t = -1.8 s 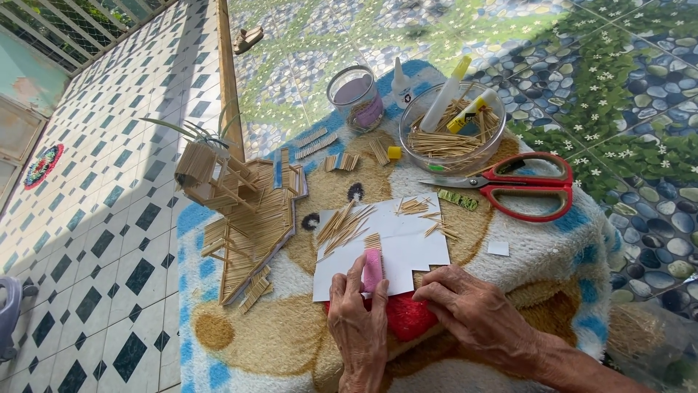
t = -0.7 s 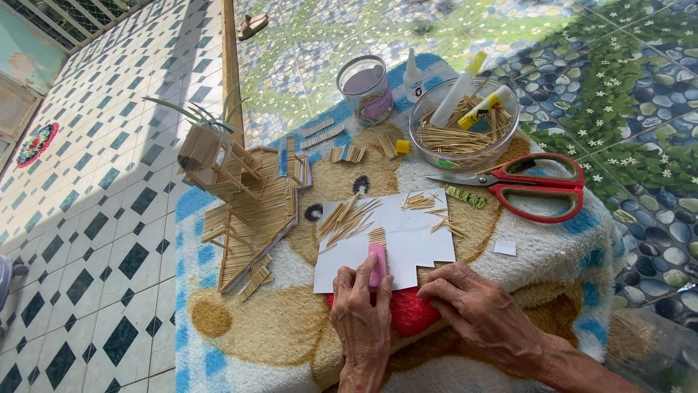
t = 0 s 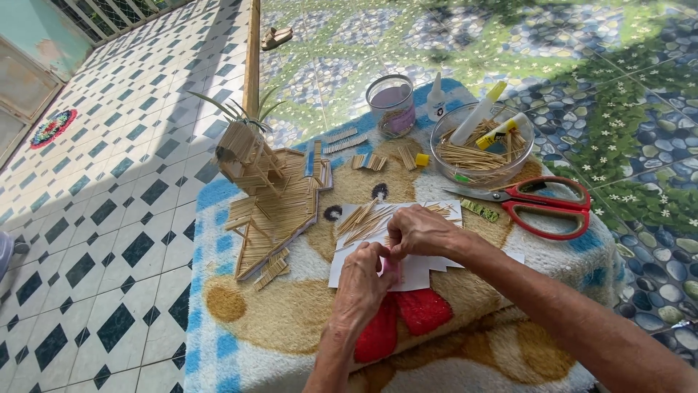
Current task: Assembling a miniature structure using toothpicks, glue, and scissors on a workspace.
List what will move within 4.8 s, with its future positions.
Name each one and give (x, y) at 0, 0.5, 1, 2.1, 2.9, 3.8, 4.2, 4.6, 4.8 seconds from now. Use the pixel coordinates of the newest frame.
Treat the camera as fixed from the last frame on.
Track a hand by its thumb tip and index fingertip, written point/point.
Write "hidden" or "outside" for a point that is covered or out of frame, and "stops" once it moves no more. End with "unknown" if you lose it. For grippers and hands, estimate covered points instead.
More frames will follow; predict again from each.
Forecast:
pink rectangular block: (387, 267) (391, 268) (390, 267) (391, 265) (389, 263) (389, 265) (378, 259) (389, 243) (389, 244)
red-handled scissors: (526, 203) (526, 203) (526, 203) (486, 254) (477, 271) (509, 219) stops
left hand: (396, 273)/(391, 261) (399, 277)/(388, 255) (394, 279)/(388, 258) (391, 273)/(386, 279) (386, 272)/(386, 278) (388, 270)/(383, 271) (378, 261)/(373, 256) (392, 240)/(390, 244) (391, 241)/(389, 244)
right hand: (386, 258)/(400, 254) (394, 268)/(396, 252) (389, 267)/(390, 252) (511, 279)/(504, 251) (499, 294)/(495, 269) (520, 241)/(529, 217) stops

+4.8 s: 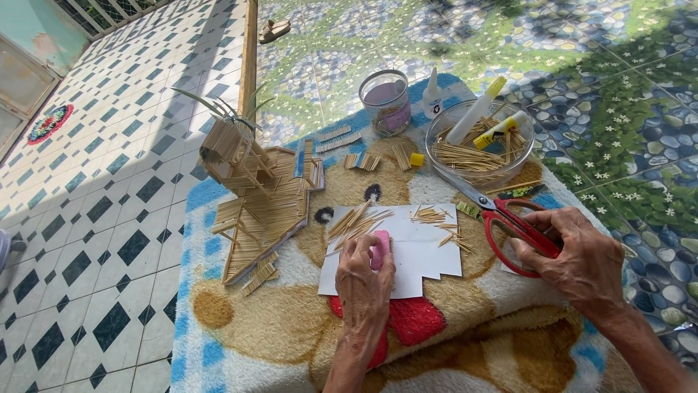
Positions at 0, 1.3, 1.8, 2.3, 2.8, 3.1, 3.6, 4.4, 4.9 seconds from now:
pink rectangular block: (380, 249) (341, 177) (341, 176) (340, 176) (340, 178) (339, 178) (338, 179) (338, 178) (337, 172)
red-handled scissors: (505, 222) (510, 221) (520, 225) stops
left hand: (382, 246)/(379, 250) (341, 180)/(336, 171) (343, 180)/(338, 169) (341, 182)/(336, 172) (340, 184)/(335, 172) (340, 183)/(335, 173) (338, 182)/(334, 174) (338, 183)/(335, 174) (339, 176)/(333, 167)
right hand: (518, 246)/(531, 221) (489, 242)/(486, 221) (444, 238)/(442, 233) (404, 236)/(402, 231) (384, 229)/(380, 226) (381, 229)/(378, 227) (375, 231)/(374, 229) (378, 230)/(375, 227) (421, 215)/(411, 196)

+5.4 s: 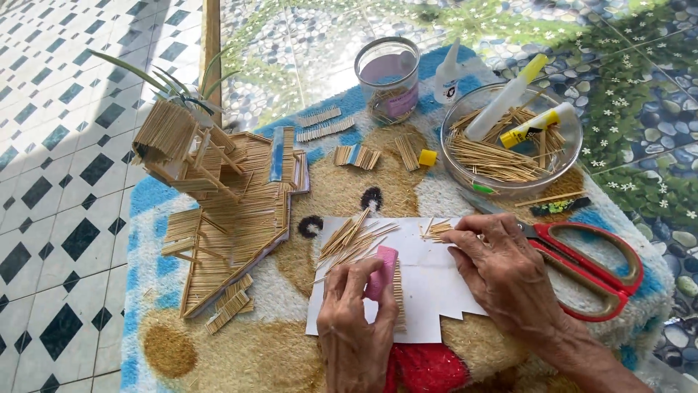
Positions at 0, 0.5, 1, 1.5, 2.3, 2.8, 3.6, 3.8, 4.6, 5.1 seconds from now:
left hand: (384, 277)/(379, 264) (394, 276)/(389, 265) (396, 276)/(391, 271) (388, 290)/(379, 272) (393, 284)/(382, 281) (387, 299)/(382, 290) (388, 306)/(382, 283) (384, 302)/(382, 284) (384, 306)/(377, 279) (386, 308)/(378, 283)
right hand: (453, 249)/(447, 232) (453, 247)/(453, 237) (449, 253)/(448, 244) (379, 286)/(380, 264) (394, 256)/(376, 227) (396, 256)/(375, 231) (393, 259)/(375, 238) stops

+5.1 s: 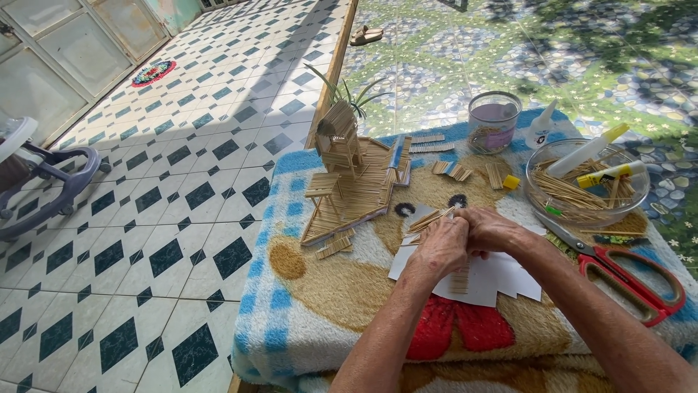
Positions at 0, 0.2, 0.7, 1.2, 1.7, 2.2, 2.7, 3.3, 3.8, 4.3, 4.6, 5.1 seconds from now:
left hand: (464, 258)/(461, 243) (463, 255)/(460, 245) (462, 248)/(463, 247) (462, 252)/(459, 247) (464, 260)/(459, 244) (462, 256)/(459, 245) (465, 257)/(459, 245) (466, 251)/(460, 243) (470, 253)/(464, 242) (479, 243)/(468, 254) (480, 248)/(469, 253) (460, 253)/(463, 248)
right hand: (466, 249)/(454, 233) (466, 250)/(454, 233) (466, 249)/(454, 235) (465, 251)/(455, 238) (466, 249)/(454, 236) (466, 249)/(456, 235) (465, 250)/(456, 236) (464, 252)/(456, 238) (461, 249)/(456, 235) (508, 249)/(506, 244) (509, 250)/(507, 246) (512, 250)/(513, 248)

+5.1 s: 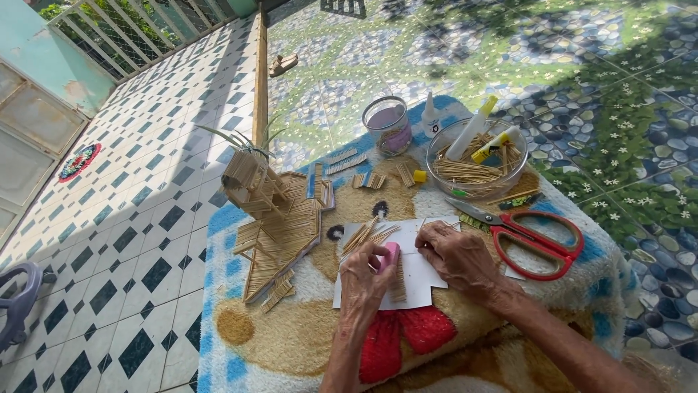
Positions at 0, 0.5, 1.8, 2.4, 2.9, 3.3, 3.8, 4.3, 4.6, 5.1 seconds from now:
pink rectangular block: (389, 257) (383, 256) (391, 217) stops
flat rectangular toothpick panel: hidden hidden hidden hidden hidden hidden hidden (277, 175) (276, 161) (354, 183)
left hand: (385, 263)/(386, 258) (383, 264)/(377, 253) (371, 195)/(369, 194) (358, 202)/(359, 205) (360, 204)/(363, 203) (360, 206)/(364, 201) (360, 208)/(362, 202) (357, 204)/(360, 203) (358, 203)/(359, 203) (349, 198)/(350, 191)
right hand: (423, 247)/(423, 245) (423, 248)/(423, 245) (421, 250)/(418, 240) (287, 163)/(288, 166) (282, 184)/(283, 177) (283, 189)/(287, 173) (282, 189)/(285, 181) (284, 181)/(286, 175) (293, 159)/(291, 154) (366, 193)/(372, 190)

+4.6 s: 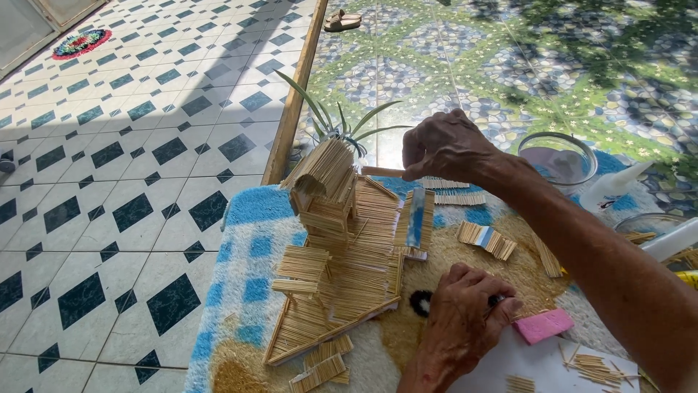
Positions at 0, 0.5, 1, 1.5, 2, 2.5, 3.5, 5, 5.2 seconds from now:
flat rectangular toothpick panel: (383, 171) (519, 265) (519, 295) (529, 302) (546, 259) (390, 193) (361, 188) hidden hidden
left hand: (516, 302)/(510, 295) (537, 309)/(517, 281) (511, 282)/(509, 258) (506, 284)/(506, 279) (507, 275)/(513, 256) (540, 297)/(538, 291) (541, 311)/(527, 322) (522, 323)/(497, 338) (518, 327)/(498, 337)
right hand: (410, 177)/(412, 171) (541, 295)/(552, 293) (541, 323)/(554, 316) (551, 342)/(552, 321) (595, 280)/(599, 265) (413, 189)/(416, 188) (368, 183)/(368, 182) (358, 184)/(358, 182) (359, 183)/(357, 181)

